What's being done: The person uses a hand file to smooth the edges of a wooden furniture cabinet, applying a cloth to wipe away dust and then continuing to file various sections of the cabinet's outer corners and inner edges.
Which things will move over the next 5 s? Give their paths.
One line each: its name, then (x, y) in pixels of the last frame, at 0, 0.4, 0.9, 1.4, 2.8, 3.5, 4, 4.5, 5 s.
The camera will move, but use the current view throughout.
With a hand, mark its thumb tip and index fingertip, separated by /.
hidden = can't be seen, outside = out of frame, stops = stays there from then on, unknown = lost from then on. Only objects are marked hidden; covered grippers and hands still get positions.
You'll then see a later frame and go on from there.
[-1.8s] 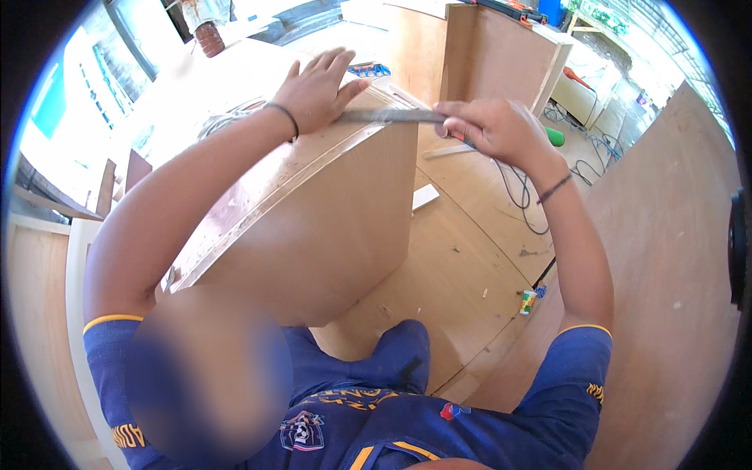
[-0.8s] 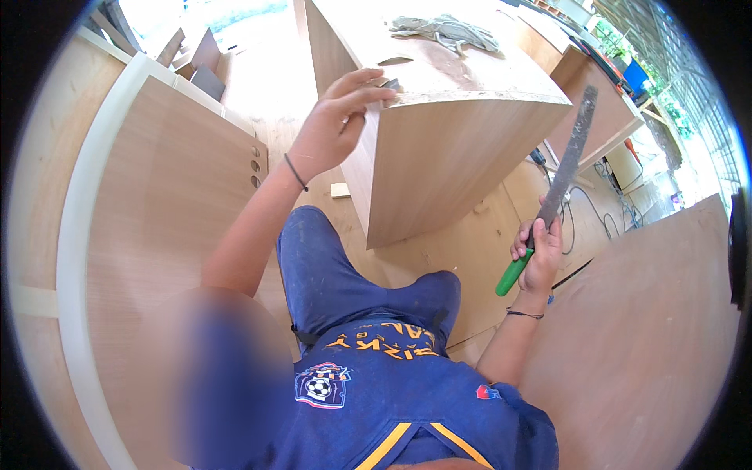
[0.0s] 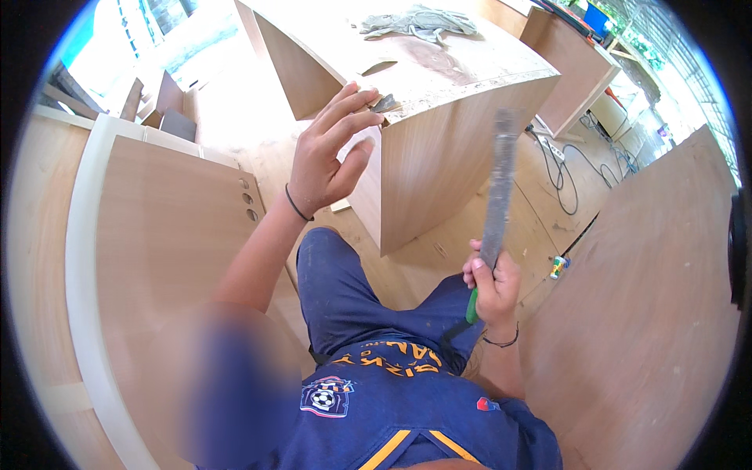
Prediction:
metal hand file with green handle: (497, 217) (455, 227) (514, 212) (462, 206) (437, 216) (417, 225) (399, 219) (398, 217) (398, 206)
left hand: (372, 142)/(377, 121) (423, 182)/(381, 125) (416, 144)/(389, 130) (378, 134)/(383, 107) (398, 141)/(384, 127) (415, 178)/(375, 126) (401, 180)/(361, 123) (402, 178)/(360, 122) (399, 154)/(362, 125)
right hand: (476, 258)/(472, 243) (454, 264)/(456, 254) (506, 269)/(523, 225) (468, 280)/(472, 226) (449, 257)/(437, 245) (438, 253)/(427, 245) (428, 252)/(417, 244) (425, 251)/(414, 242) (424, 241)/(413, 236)

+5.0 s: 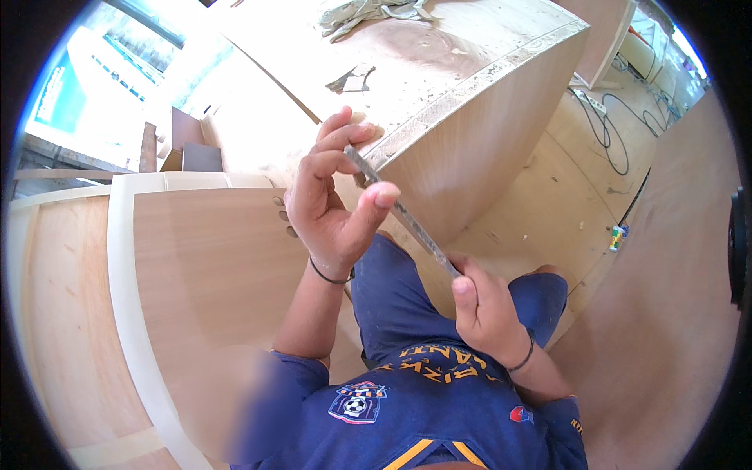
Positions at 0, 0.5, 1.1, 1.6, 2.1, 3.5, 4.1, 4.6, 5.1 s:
metal hand file with green handle: (423, 237) (440, 229) (466, 238) (443, 240) (436, 255) (442, 244) (452, 238) (448, 234) (440, 227)
left hand: (404, 193)/(352, 163) (410, 173)/(353, 136) (408, 193)/(368, 153) (423, 210)/(361, 158) (410, 224)/(350, 158) (414, 197)/(362, 165) (405, 177)/(370, 158) (468, 234)/(411, 161) (440, 186)/(416, 170)
right hand: (456, 278)/(446, 266) (463, 272)/(447, 261) (486, 270)/(460, 266) (471, 282)/(463, 269) (462, 291)/(456, 274) (460, 283)/(456, 273) (467, 280)/(463, 274) (467, 278)/(461, 270) (455, 259)/(454, 258)

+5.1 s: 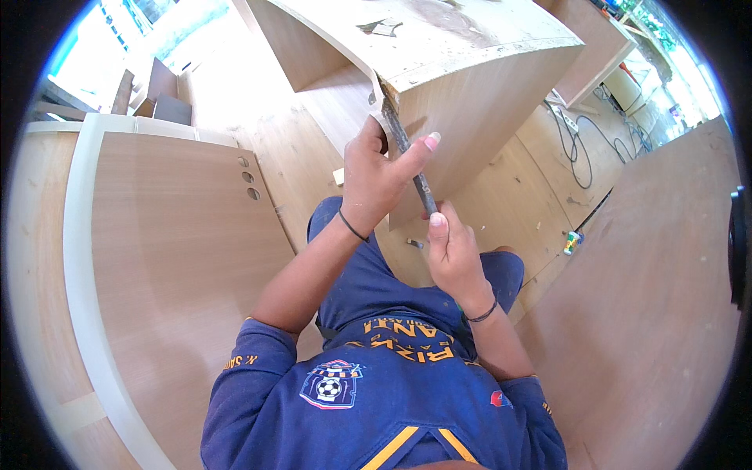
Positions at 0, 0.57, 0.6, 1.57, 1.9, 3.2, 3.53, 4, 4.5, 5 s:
metal hand file with green handle: (421, 186) (412, 178) (409, 176) (420, 174) (445, 200) (410, 203) (395, 187) (394, 196) (414, 261) (487, 206)
left hand: (431, 141)/(406, 129) (425, 162)/(405, 144) (420, 157)/(406, 143) (370, 145)/(374, 95) (386, 169)/(396, 115) (385, 189)/(385, 139) (372, 171)/(369, 130) (372, 171)/(362, 134) (397, 121)/(396, 90) (374, 95)/(386, 96)
right hand: (433, 216)/(430, 219) (427, 208)/(421, 211) (423, 202)/(418, 206) (435, 209)/(433, 214) (458, 235)/(450, 241) (423, 223)/(419, 226) (405, 209)/(404, 211) (402, 213)/(402, 218) (419, 288)/(420, 278) (490, 258)/(495, 236)

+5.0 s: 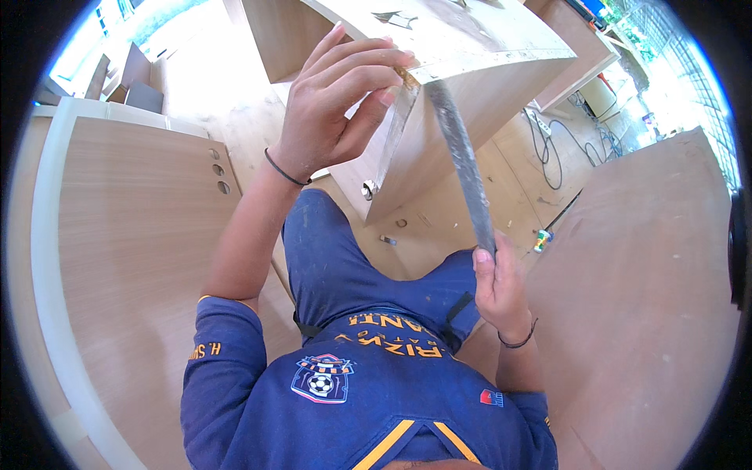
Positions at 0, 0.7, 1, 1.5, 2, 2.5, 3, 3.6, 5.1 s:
metal hand file with green handle: (476, 202) (476, 197) (442, 204) (457, 199) (474, 204) (436, 217) (401, 216) (383, 206) (362, 210)
left hand: (382, 82)/(395, 85) (386, 90)/(394, 83) (387, 83)/(397, 78) (377, 91)/(393, 84) (376, 88)/(393, 84) (385, 86)/(396, 77) (343, 131)/(355, 113) (328, 88)/(352, 86) (325, 129)/(322, 123)
right hand: (479, 253)/(483, 231) (477, 256)/(482, 245) (455, 239)/(461, 228) (465, 242)/(471, 229) (473, 252)/(480, 242) (439, 248)/(443, 236) (410, 248)/(414, 238) (388, 229)/(394, 219) (370, 225)/(375, 218)

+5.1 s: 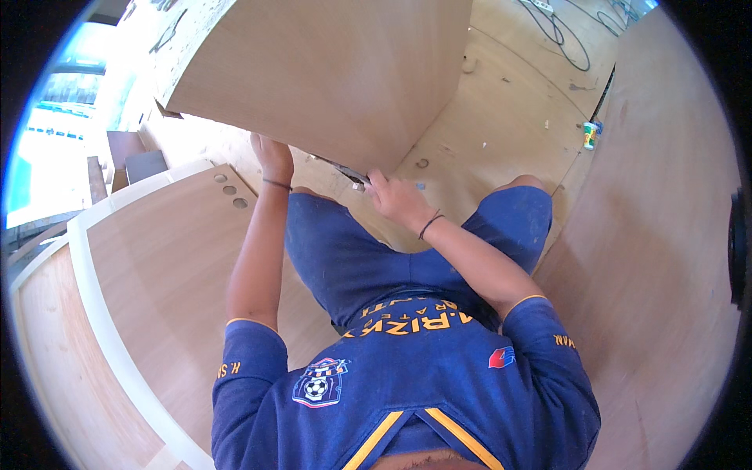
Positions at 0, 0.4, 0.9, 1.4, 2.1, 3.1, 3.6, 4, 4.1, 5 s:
metal hand file with green handle: (355, 176) (365, 186) (381, 177) (375, 183) (399, 167) (366, 179) (373, 180) (373, 177) (385, 183) (383, 177)
left hand: (274, 121)/(274, 114) (312, 137)/(309, 129) (314, 133)/(310, 122) (298, 141)/(301, 149) (304, 125)/(321, 104) (272, 104)/(285, 85) (293, 125)/(298, 100) (294, 121)/(304, 104) (311, 125)/(320, 108) (307, 122)/(320, 110)
right hand: (369, 189)/(374, 178) (381, 199)/(381, 189) (396, 190)/(404, 183) (405, 193)/(403, 187) (416, 183)/(412, 193) (407, 176)/(408, 193) (414, 183)/(416, 193) (408, 179)/(411, 194) (422, 187)/(422, 197) (415, 180)/(418, 194)

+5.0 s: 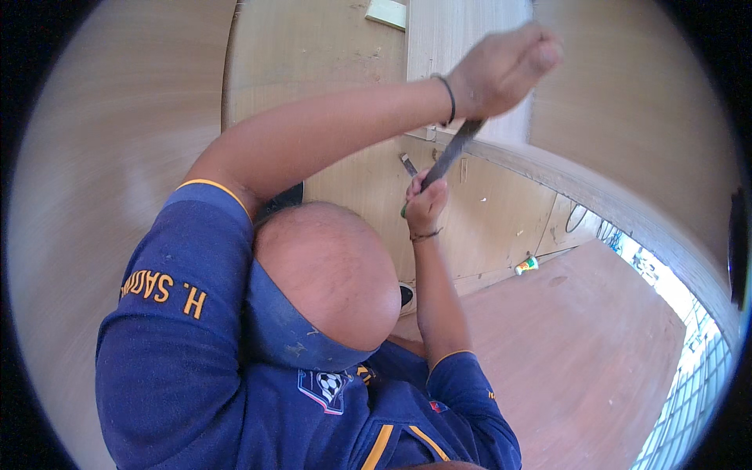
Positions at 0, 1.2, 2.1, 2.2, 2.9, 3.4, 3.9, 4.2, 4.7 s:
metal hand file with green handle: (448, 155) (415, 126) (448, 181) (438, 176) (413, 130) (416, 146) (507, 232) (466, 145) (456, 149)
left hand: (552, 52)/(547, 54) (458, 10)/(465, 18) (523, 67)/(530, 75) (502, 61)/(512, 70) (444, 13)/(454, 19) (437, 29)/(441, 39) (626, 127)/(620, 120) (511, 10)/(514, 13) (477, 10)/(482, 6)
right hand: (440, 177)/(414, 180) (414, 149)/(394, 161) (443, 213)/(419, 218) (433, 205)/(412, 214) (409, 152)/(398, 165) (421, 162)/(405, 180) (501, 262)/(465, 278) (469, 178)/(441, 204) (448, 174)/(432, 191)

